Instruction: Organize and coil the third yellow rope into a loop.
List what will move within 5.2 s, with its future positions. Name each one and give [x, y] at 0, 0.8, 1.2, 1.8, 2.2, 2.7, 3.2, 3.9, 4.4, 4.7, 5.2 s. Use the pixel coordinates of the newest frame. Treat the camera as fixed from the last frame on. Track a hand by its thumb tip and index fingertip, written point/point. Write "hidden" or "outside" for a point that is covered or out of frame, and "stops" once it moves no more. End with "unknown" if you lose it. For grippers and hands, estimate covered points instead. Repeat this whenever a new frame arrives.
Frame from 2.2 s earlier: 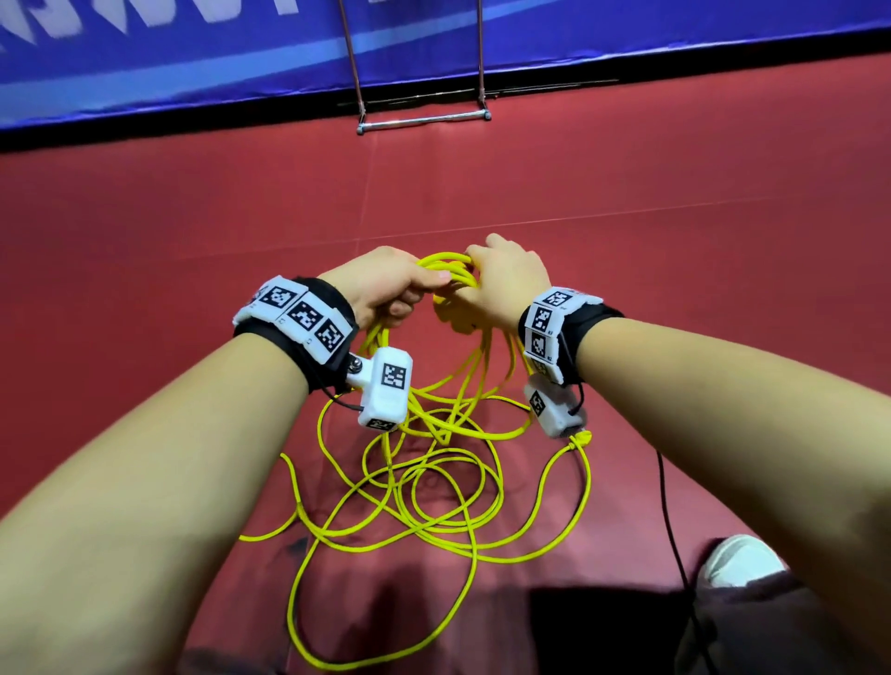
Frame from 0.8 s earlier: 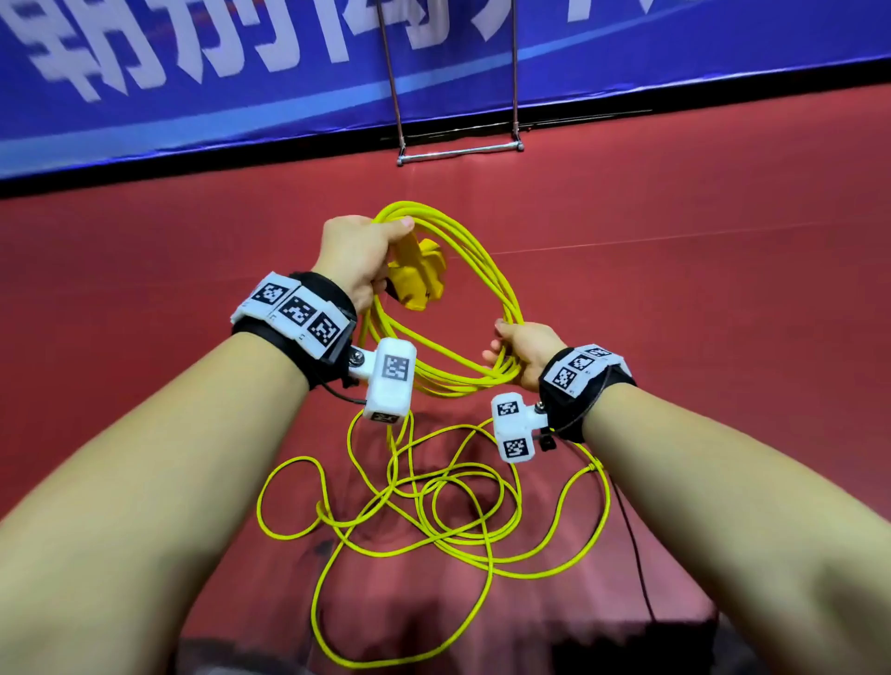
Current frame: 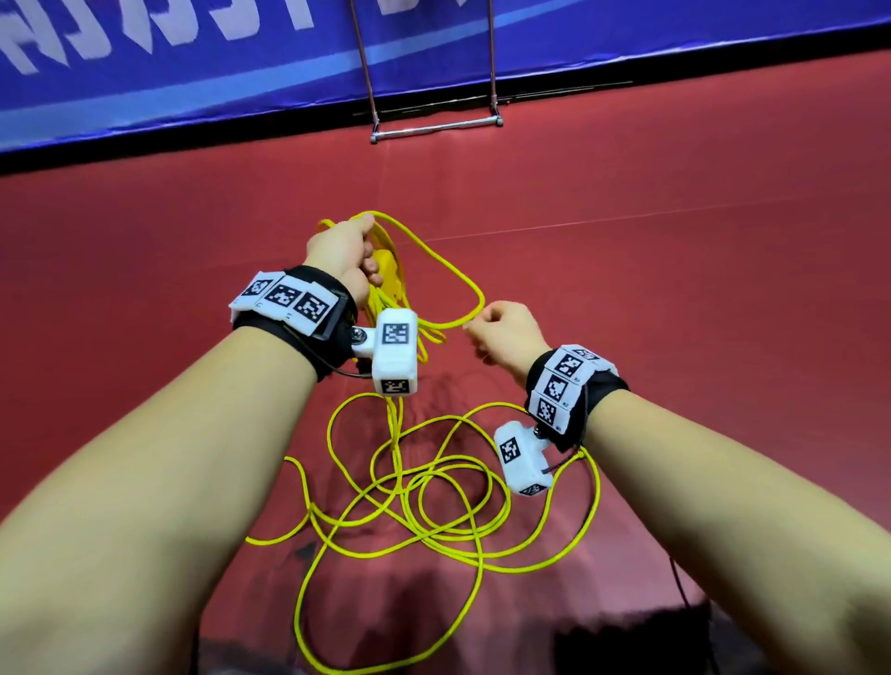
yellow rope: [391, 292] [363, 275] [357, 280] [409, 340] [443, 368] [447, 384] [375, 363] [416, 359] [400, 368] [424, 372] [451, 386]
left hand: [371, 221]/[363, 232] [297, 203]/[312, 221] [292, 202]/[304, 219] [397, 241]/[391, 263] [447, 288]/[454, 315] [437, 317]/[432, 318] [371, 300]/[350, 294] [400, 298]/[396, 294] [406, 294]/[400, 301] [425, 293]/[430, 300] [471, 326]/[465, 325]
right hand: [460, 323]/[472, 328] [446, 404]/[450, 410] [495, 382]/[507, 402] [532, 320]/[541, 331] [491, 330]/[462, 310] [470, 353]/[428, 290] [535, 399]/[507, 379] [440, 375]/[438, 372] [508, 307]/[497, 307] [499, 332]/[481, 317] [481, 306]/[482, 292]

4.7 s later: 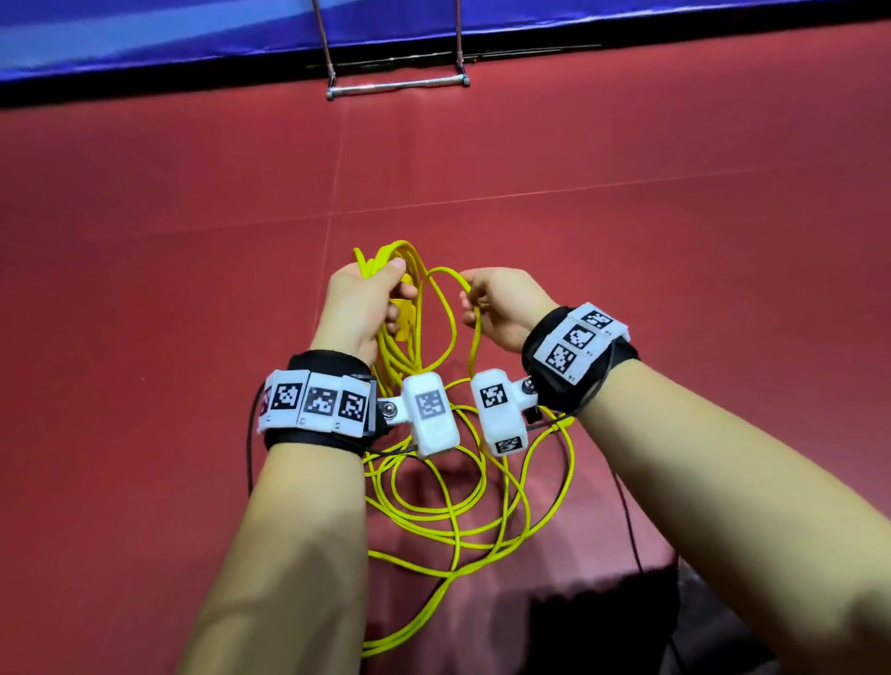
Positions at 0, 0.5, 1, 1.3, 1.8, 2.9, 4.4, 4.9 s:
yellow rope: [397, 351] [427, 365] [406, 358] [401, 356] [394, 348] [332, 341] [356, 343] [387, 350]
left hand: [397, 263]/[402, 270] [447, 299]/[441, 299] [412, 289]/[408, 292] [414, 278]/[409, 289] [385, 276]/[385, 285] [303, 258]/[291, 265] [341, 257]/[329, 265] [377, 260]/[370, 274]
right hand: [478, 305]/[458, 289] [457, 277]/[459, 261] [416, 344]/[412, 328] [414, 324]/[416, 330] [400, 351]/[407, 327] [501, 309]/[508, 315] [459, 298]/[445, 302] [461, 299]/[446, 286]

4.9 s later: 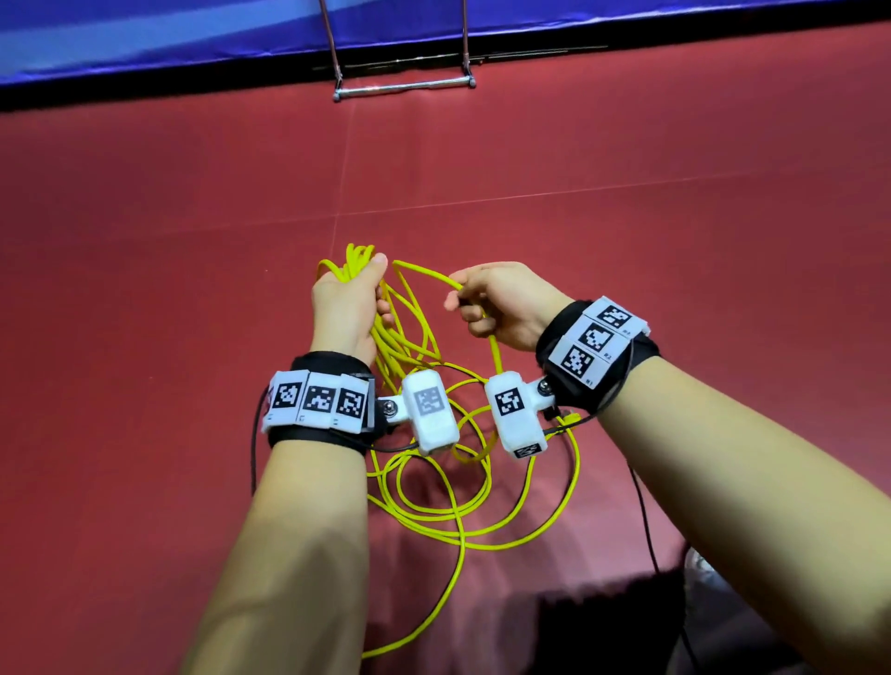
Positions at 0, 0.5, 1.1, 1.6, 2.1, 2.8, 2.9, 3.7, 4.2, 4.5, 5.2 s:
yellow rope: [394, 351] [411, 350] [416, 361] [359, 326] [317, 318] [310, 334] [316, 344] [396, 359] [428, 365] stops
left hand: [384, 261]/[377, 275] [412, 276]/[414, 287] [420, 282]/[421, 301] [328, 281]/[316, 297] [271, 265]/[266, 268] [271, 269]/[255, 270] [294, 269]/[279, 272] [408, 279]/[397, 285] [454, 297]/[448, 294] [461, 303]/[461, 300] [432, 292]/[436, 297]
right hand: [467, 300]/[452, 287] [435, 306]/[414, 285] [411, 320]/[416, 301] [461, 372]/[446, 364] [518, 336]/[523, 344] [536, 339]/[558, 344] [532, 332]/[550, 332] [485, 290]/[484, 287] [474, 281]/[467, 279] [464, 307]/[448, 270] [447, 325]/[435, 309]

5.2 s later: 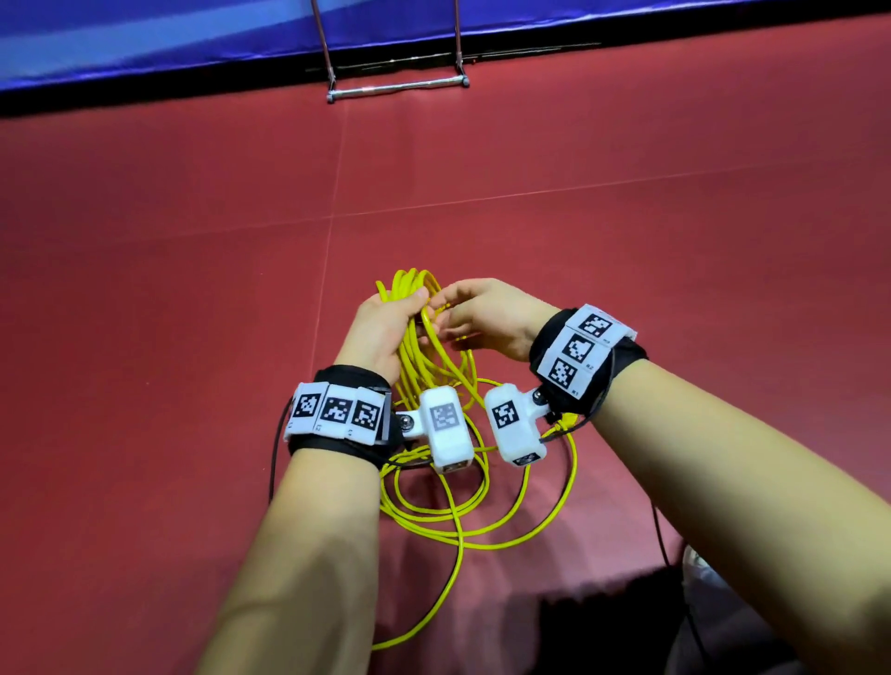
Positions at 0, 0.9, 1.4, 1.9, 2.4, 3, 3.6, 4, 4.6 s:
yellow rope: [419, 365] [392, 348] [333, 324] [291, 281] [315, 322] [325, 343] [402, 353] [423, 363] [406, 357]
left hand: [425, 293]/[428, 298] [376, 290]/[373, 299] [277, 264]/[275, 279] [193, 218]/[207, 251] [270, 246]/[268, 256] [294, 250]/[287, 263] [407, 272]/[398, 277] [431, 282]/[435, 293] [405, 289]/[401, 305]
right hand: [440, 326]/[428, 310] [415, 354]/[424, 335] [478, 342]/[482, 340] [512, 341]/[520, 355] [521, 320]/[522, 342] [522, 353]/[530, 348] [464, 299]/[453, 281] [444, 306]/[427, 301] [406, 332]/[408, 302]

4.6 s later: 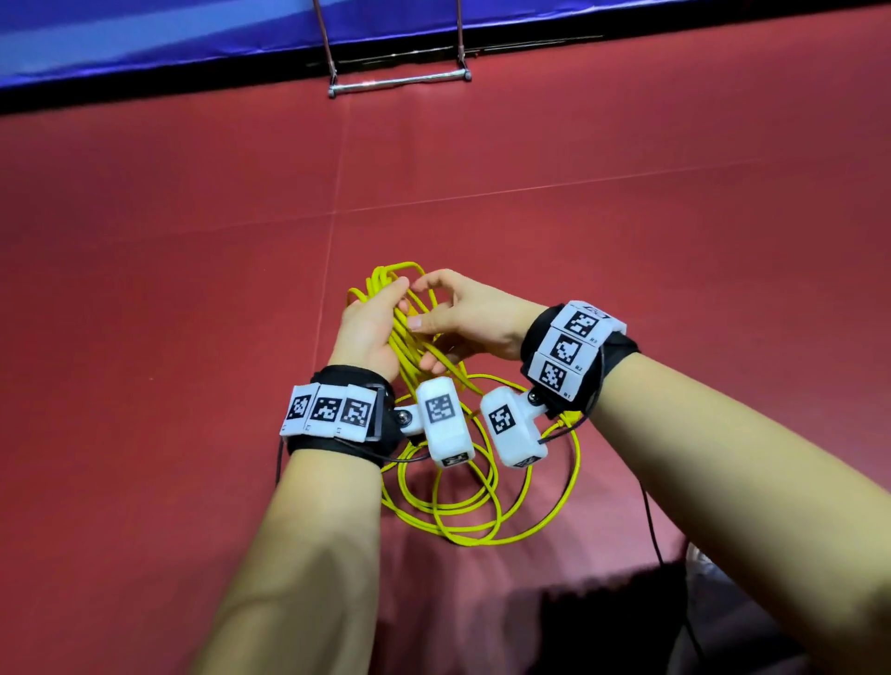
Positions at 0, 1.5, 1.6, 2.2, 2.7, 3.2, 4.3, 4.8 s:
yellow rope: [409, 352] [413, 345] [429, 352] [420, 338] [362, 314] [347, 321] [391, 243] [411, 279]
left hand: [408, 284]/[404, 300] [406, 273]/[389, 282] [428, 285]/[412, 294] [412, 264]/[403, 278] [301, 239]/[295, 253] [304, 247]/[295, 260] [408, 135]/[391, 147] [426, 202]/[429, 210]
right hand: [409, 327]/[411, 297] [446, 276]/[445, 219] [456, 272]/[447, 247] [489, 297]/[487, 277] [515, 347]/[511, 352] [531, 295]/[513, 337] [473, 218]/[445, 187] [456, 240]/[433, 216]

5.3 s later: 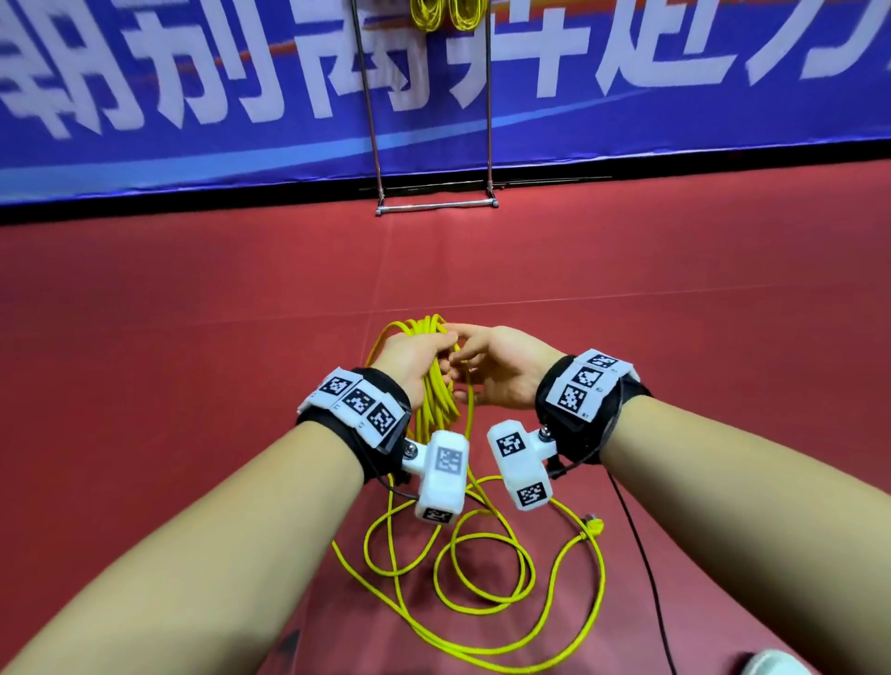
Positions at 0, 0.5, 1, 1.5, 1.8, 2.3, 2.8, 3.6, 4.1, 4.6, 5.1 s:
yellow rope: [437, 397] [418, 380] [393, 389] [399, 389] [406, 390] [421, 396] [405, 398] [398, 366] [359, 367] [377, 392] [352, 396]
left hand: [458, 339]/[457, 343] [417, 317]/[413, 323] [394, 333]/[395, 336] [392, 320]/[392, 337] [415, 332]/[412, 342] [433, 340]/[434, 347] [407, 341]/[413, 353] [375, 306]/[372, 311] [331, 319]/[318, 327] [356, 336]/[344, 339] [333, 340]/[323, 347]
right hand: [457, 364]/[433, 336] [454, 391]/[453, 385] [502, 337]/[488, 342] [489, 366]/[481, 363] [465, 363]/[458, 363] [437, 377]/[416, 357] [440, 385]/[425, 393] [533, 426]/[522, 433] [548, 340]/[569, 354] [522, 399]/[507, 396] [524, 359]/[543, 396]

